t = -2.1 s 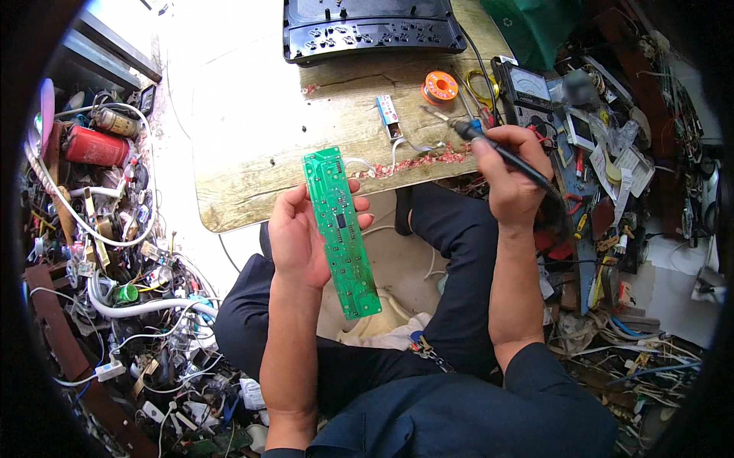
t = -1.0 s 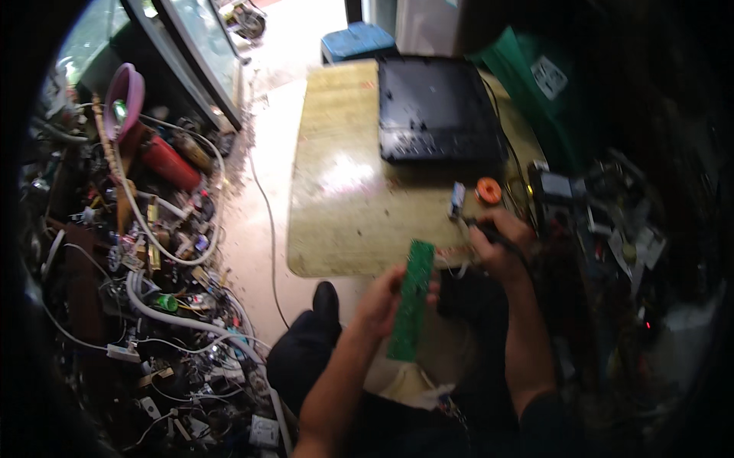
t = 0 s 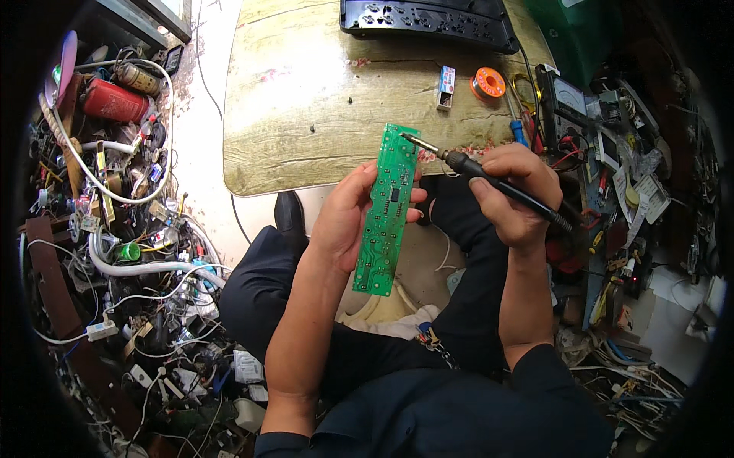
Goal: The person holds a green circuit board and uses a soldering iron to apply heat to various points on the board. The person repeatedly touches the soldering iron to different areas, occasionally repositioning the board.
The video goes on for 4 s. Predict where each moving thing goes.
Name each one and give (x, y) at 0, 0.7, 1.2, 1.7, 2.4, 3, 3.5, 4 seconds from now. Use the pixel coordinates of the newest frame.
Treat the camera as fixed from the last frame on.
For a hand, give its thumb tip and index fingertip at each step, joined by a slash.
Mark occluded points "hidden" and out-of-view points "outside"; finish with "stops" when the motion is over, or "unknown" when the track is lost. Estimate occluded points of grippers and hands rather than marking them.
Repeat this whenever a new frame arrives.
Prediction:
black soldering iron: (486, 179) (470, 189) (469, 188) (476, 185) stops
right hand: (478, 181)/(492, 166) (461, 196)/(475, 175) (463, 194)/(475, 176) (466, 191)/(478, 174) (464, 188)/(479, 172) (468, 191)/(486, 171) stops

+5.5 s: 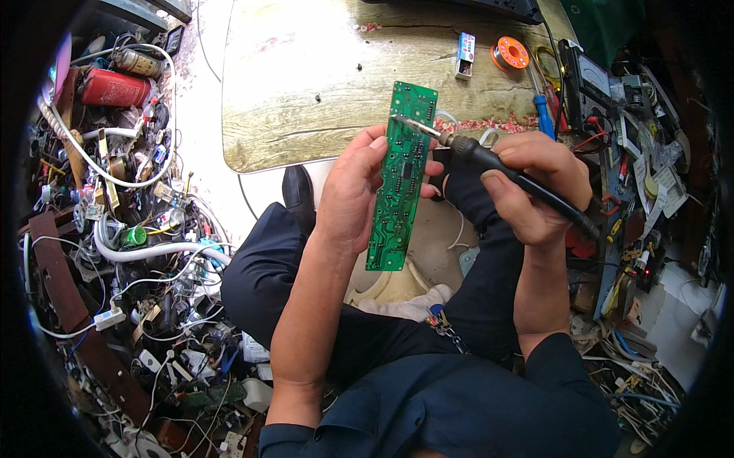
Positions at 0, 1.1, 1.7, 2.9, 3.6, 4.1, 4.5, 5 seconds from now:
green circuit board: (400, 176) (381, 177) (374, 202) (421, 213) (442, 207) (450, 203) stops
black soldering iron: (494, 164) (507, 178) (576, 155) (536, 115) (527, 131) (508, 180) (504, 175) (504, 175)
left hand: (379, 135)/(408, 127) (380, 185)/(378, 167) (336, 164)/(378, 148) (412, 178)/(433, 173) (441, 180)/(455, 171) (447, 171)/(463, 166) (448, 171)/(463, 161) (447, 170)/(462, 160)
right hand: (487, 176)/(509, 155) (505, 187)/(521, 164) (608, 169)/(598, 144) (519, 107)/(524, 96) (513, 136)/(518, 114) (501, 197)/(505, 167) (498, 188)/(501, 161) (502, 188)/(497, 156)

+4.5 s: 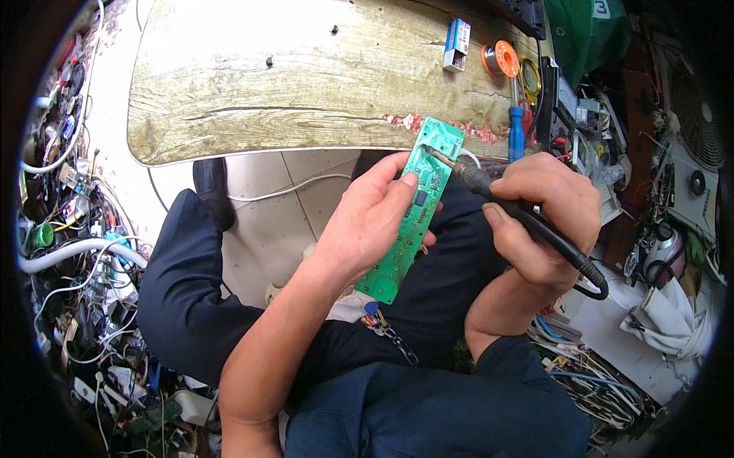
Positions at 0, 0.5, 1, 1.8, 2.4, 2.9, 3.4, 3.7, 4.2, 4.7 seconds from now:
green circuit board: (414, 211) (412, 209) (418, 209) (421, 206) (403, 195) (348, 175) (345, 183) (345, 186) (349, 188) (350, 188)
black soldering iron: (509, 205) (507, 203) (511, 209) (566, 223) (559, 220) (559, 219) (501, 229) (488, 227) (482, 221) (491, 214)
left hand: (417, 176)/(428, 164) (416, 175)/(427, 163) (423, 177)/(436, 173) (424, 185)/(428, 165) (405, 173)/(412, 154) (321, 142)/(354, 120) (311, 148)/(348, 122) (313, 152)/(348, 125) (319, 153)/(356, 129) (318, 153)/(356, 130)
right hand: (499, 216)/(510, 189) (498, 215)/(505, 182) (503, 227)/(519, 197) (558, 253)/(592, 231) (550, 251)/(581, 224) (545, 251)/(583, 220) (484, 243)/(521, 221) (472, 240)/(509, 218) (470, 236)/(504, 213) (478, 233)/(511, 203)

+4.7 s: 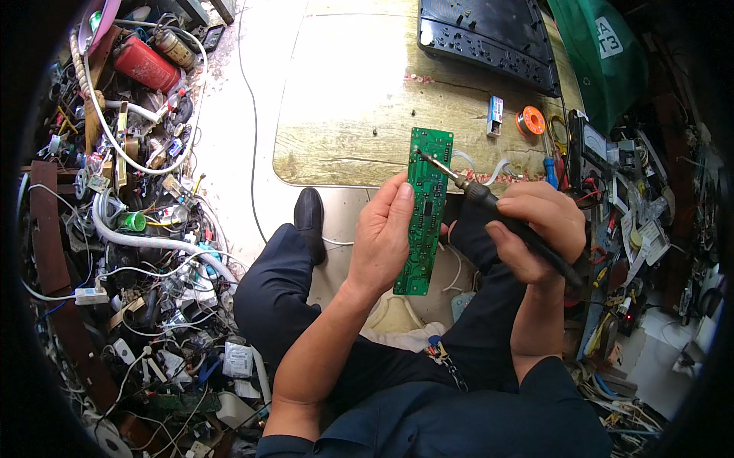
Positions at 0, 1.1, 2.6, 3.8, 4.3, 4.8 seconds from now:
green circuit board: (423, 211) (426, 217) (427, 221) (430, 225) (441, 234) (445, 241)
black soldering iron: (498, 211) (499, 208) (499, 212) (500, 213) (507, 222) (544, 227)
left hand: (405, 186)/(427, 176) (410, 188)/(432, 183) (417, 192)/(435, 185) (424, 198)/(439, 189) (438, 207)/(453, 205) (435, 208)/(462, 211)
right hand: (494, 226)/(505, 200) (495, 225)/(508, 198) (493, 225)/(502, 202) (498, 224)/(504, 201) (504, 233)/(512, 213) (546, 248)/(566, 224)

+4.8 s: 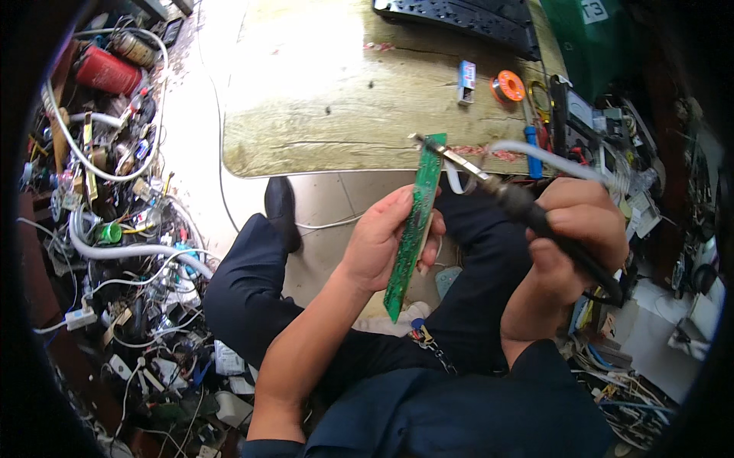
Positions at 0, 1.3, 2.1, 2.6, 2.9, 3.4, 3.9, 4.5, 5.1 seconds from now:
green circuit board: (416, 226) (355, 173) (384, 208) (400, 228) stops
black soldering iron: (529, 213) (532, 133) (578, 140) (533, 182) (526, 184) (522, 187) stops
left hand: (402, 190)/(433, 191) (348, 136)/(369, 122) (392, 181)/(402, 165) (410, 198)/(419, 198) (414, 202)/(421, 203) stops
right hand: (532, 238)/(556, 210) (509, 121)/(513, 109) (587, 159)/(590, 136) (531, 201)/(537, 176) (525, 203)/(530, 178) (521, 204)/(524, 180) stops

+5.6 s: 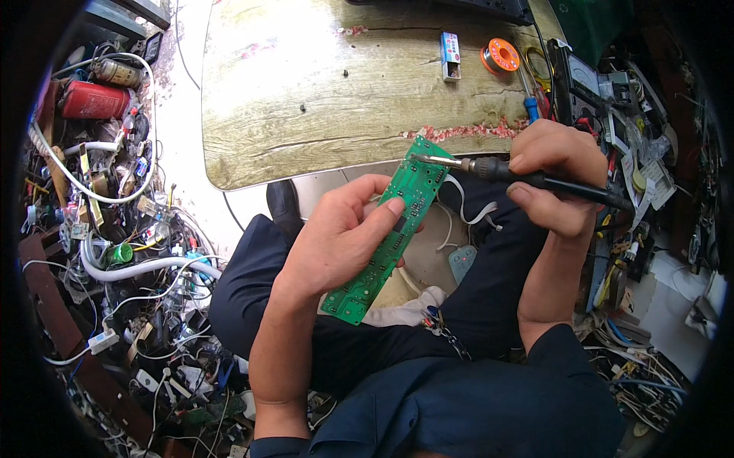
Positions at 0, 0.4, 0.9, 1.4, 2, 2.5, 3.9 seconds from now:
green circuit board: (389, 230) (389, 230) (394, 229) (406, 229) (349, 219) (317, 205) (344, 218)
black soldering iron: (521, 175) (518, 177) (511, 182) (569, 155) (645, 146) (597, 121) (504, 149)
left hand: (401, 202)/(410, 200) (401, 204)/(410, 199) (405, 199)/(416, 197) (402, 187)/(428, 205) (351, 190)/(363, 179) (309, 162)/(329, 160) (347, 180)/(366, 179)
right hand: (518, 197)/(522, 166) (514, 198)/(518, 167) (508, 202)/(512, 173) (606, 212)/(619, 158) (664, 183)/(666, 153) (626, 172)/(622, 121) (498, 165)/(519, 136)

